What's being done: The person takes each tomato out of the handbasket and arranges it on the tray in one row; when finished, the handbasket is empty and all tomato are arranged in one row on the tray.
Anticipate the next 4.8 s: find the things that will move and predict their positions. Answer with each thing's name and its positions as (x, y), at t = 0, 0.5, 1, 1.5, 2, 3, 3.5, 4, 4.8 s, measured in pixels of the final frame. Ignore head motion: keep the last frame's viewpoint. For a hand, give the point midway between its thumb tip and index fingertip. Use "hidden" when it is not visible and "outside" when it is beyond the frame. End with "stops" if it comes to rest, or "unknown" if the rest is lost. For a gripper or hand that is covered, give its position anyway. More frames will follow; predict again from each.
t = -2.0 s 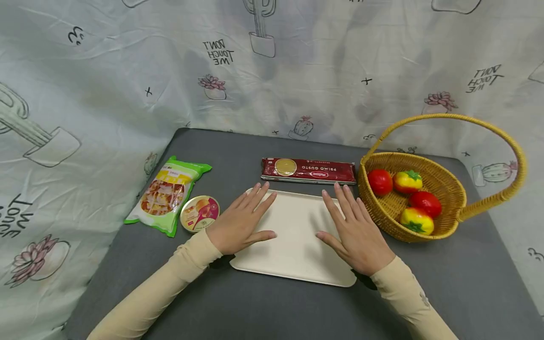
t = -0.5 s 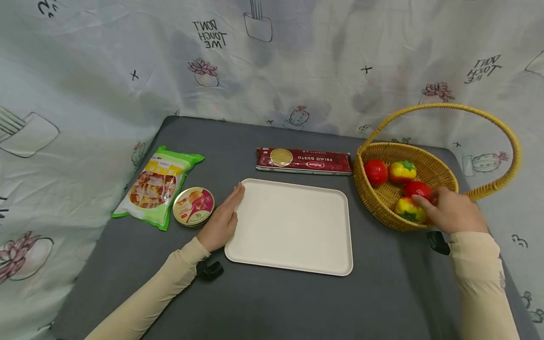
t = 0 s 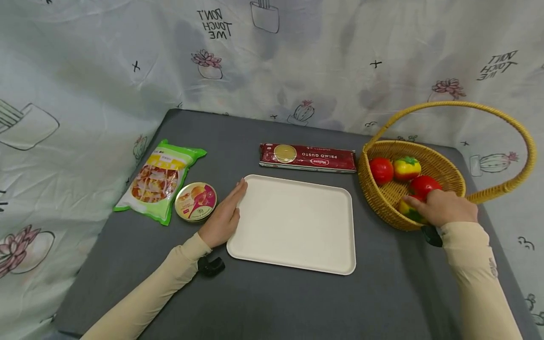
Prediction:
red and yellow tomato with green stem: (411, 210) (410, 189) (305, 208) (262, 211) (254, 209) stops
right hand: (418, 209) (413, 185) (304, 208) (258, 213) (250, 211) (292, 185) (398, 163) (412, 176) (410, 169)

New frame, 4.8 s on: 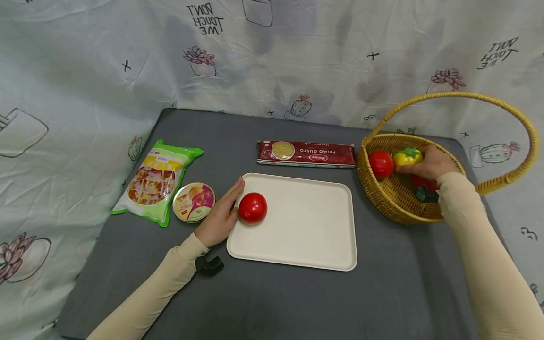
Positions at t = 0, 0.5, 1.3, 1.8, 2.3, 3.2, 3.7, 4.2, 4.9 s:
red and yellow tomato with green stem: (408, 159) (410, 156) (309, 196) (282, 212) (280, 210) (286, 209) stops
right hand: (411, 164) (412, 156) (306, 200) (275, 214) (274, 212) (327, 182) (383, 158) stops

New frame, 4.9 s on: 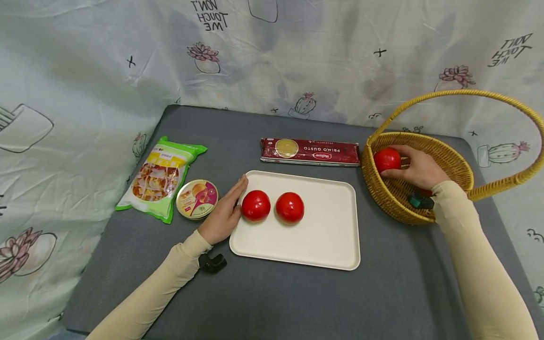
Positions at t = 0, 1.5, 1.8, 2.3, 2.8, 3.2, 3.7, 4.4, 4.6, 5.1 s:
red tomato: (388, 161) (322, 212) stops
red tomato: (425, 191) (425, 191) (425, 191) (425, 191) (425, 191) (425, 191) (430, 183) (430, 181) (430, 179) (428, 175)
right hand: (386, 159) (321, 213) (316, 214) (318, 212) (329, 208) (383, 182) (428, 161) (432, 167) (431, 170) (426, 168)

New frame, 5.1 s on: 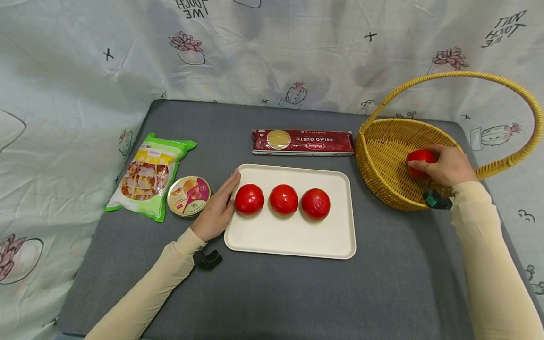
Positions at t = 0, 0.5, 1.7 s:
red tomato: (421, 163) (393, 170) (340, 204)
right hand: (419, 155) (385, 169) (330, 205)

